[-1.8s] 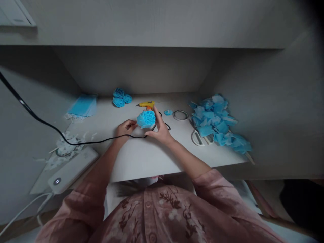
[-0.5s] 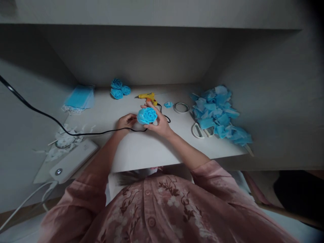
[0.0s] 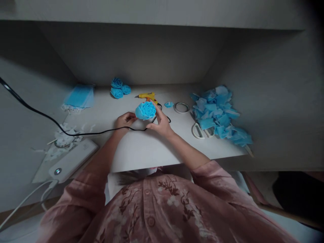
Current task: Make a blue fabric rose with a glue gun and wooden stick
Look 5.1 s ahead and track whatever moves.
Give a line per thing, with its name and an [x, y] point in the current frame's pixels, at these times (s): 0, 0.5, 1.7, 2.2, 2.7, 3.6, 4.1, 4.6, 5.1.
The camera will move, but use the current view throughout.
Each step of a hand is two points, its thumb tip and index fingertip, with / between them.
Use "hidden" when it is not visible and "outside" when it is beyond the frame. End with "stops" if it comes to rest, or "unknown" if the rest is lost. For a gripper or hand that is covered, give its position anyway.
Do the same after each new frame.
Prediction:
blue fabric rose on a wooden stick: [146, 111] [150, 112] [149, 111] [152, 112] [150, 109] stops
right hand: [146, 128]/[145, 103] [145, 121]/[147, 106] [146, 125]/[146, 101] [146, 120]/[148, 108] [148, 121]/[146, 104] [147, 121]/[148, 100] [148, 123]/[148, 102] [148, 118]/[150, 103] [151, 120]/[150, 100]

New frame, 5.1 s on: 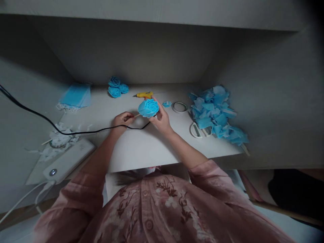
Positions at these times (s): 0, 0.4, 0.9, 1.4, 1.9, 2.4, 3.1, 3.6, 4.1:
blue fabric rose on a wooden stick: [148, 108] [150, 110] [146, 103] [147, 105] [147, 105] [144, 100] [150, 115] [147, 111] [150, 113]
left hand: [135, 118]/[133, 118] [136, 119]/[134, 118] [131, 115]/[129, 115] [130, 115]/[129, 115] [130, 115]/[129, 115] [130, 114]/[129, 114] [137, 121]/[136, 120] stops
right hand: [149, 120]/[148, 99] [148, 116]/[148, 100] [150, 110]/[152, 102] [149, 110]/[152, 109] [151, 109]/[152, 110] [157, 111]/[163, 86] [141, 125]/[146, 108] [145, 125]/[146, 98] [143, 124]/[147, 105]

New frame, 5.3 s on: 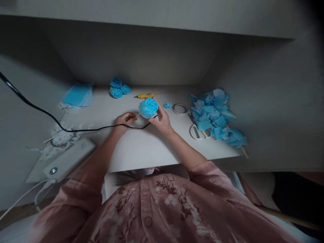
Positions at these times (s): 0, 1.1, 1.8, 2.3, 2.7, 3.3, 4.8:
blue fabric rose on a wooden stick: [148, 108] [140, 89] [152, 89] [167, 84] [155, 83] [130, 90] [146, 109]
left hand: [137, 119]/[134, 118] [134, 115]/[135, 115] [136, 115]/[137, 113] [140, 128]/[136, 130] [137, 115]/[143, 117] [136, 103]/[137, 106] [138, 114]/[137, 115]
right hand: [148, 121]/[148, 101] [144, 115]/[140, 108] [143, 107]/[141, 112] [157, 101]/[152, 103] [156, 102]/[149, 107] [155, 102]/[151, 96] [141, 122]/[153, 88]

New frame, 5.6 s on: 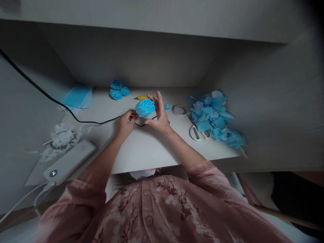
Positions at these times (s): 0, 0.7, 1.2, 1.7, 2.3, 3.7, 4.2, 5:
blue fabric rose on a wooden stick: [145, 108] [145, 106] [152, 105] [163, 103] [163, 104] [156, 110] [162, 102] [170, 96]
left hand: [138, 116]/[136, 116] [137, 113]/[136, 114] [143, 115]/[141, 118] [145, 117]/[143, 121] [144, 118]/[139, 125] [143, 120]/[141, 125] [144, 117]/[146, 117] [148, 128]/[148, 130]
right hand: [144, 125]/[155, 89] [142, 121]/[152, 91] [143, 117]/[136, 115] [146, 111]/[142, 110] [143, 113]/[142, 113] [146, 115]/[141, 117] [150, 105]/[147, 111] [160, 99]/[155, 107]

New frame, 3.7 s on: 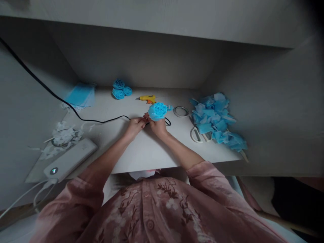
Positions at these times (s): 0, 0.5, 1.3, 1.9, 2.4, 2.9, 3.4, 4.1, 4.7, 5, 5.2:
blue fabric rose on a wooden stick: [157, 111] [164, 103] [173, 98] [158, 104] [149, 101] [131, 98] [149, 113] [146, 109] [146, 110] [147, 112] [148, 112]
left hand: [145, 121]/[142, 126] [146, 117]/[148, 118] [149, 129]/[150, 131] [57, 141]/[61, 135] [145, 113]/[146, 112] [140, 107]/[141, 110] [143, 117]/[145, 118] [143, 117]/[144, 115] [144, 118]/[145, 115] [146, 118]/[147, 115] [148, 119]/[147, 116]
right hand: [147, 116]/[143, 117] [152, 106]/[149, 112] [163, 100]/[157, 108] [144, 114]/[142, 113] [146, 114]/[146, 118] [149, 110]/[147, 109] [144, 124]/[152, 92] [147, 121]/[155, 92] [146, 124]/[155, 93] [145, 120]/[155, 93] [144, 121]/[154, 94]

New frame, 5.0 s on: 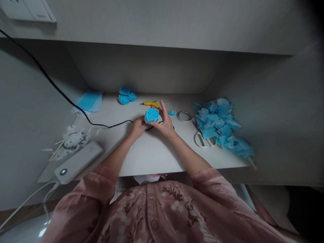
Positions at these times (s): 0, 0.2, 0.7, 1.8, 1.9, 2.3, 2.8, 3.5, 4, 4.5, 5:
right hand: [149, 124]/[159, 99] [148, 125]/[158, 100] [149, 124]/[157, 99] [147, 125]/[158, 100] [148, 126]/[158, 100] [149, 123]/[158, 100] [149, 126]/[159, 99] [152, 126]/[156, 100] [148, 125]/[154, 102] [148, 123]/[148, 100] [144, 117]/[147, 102]

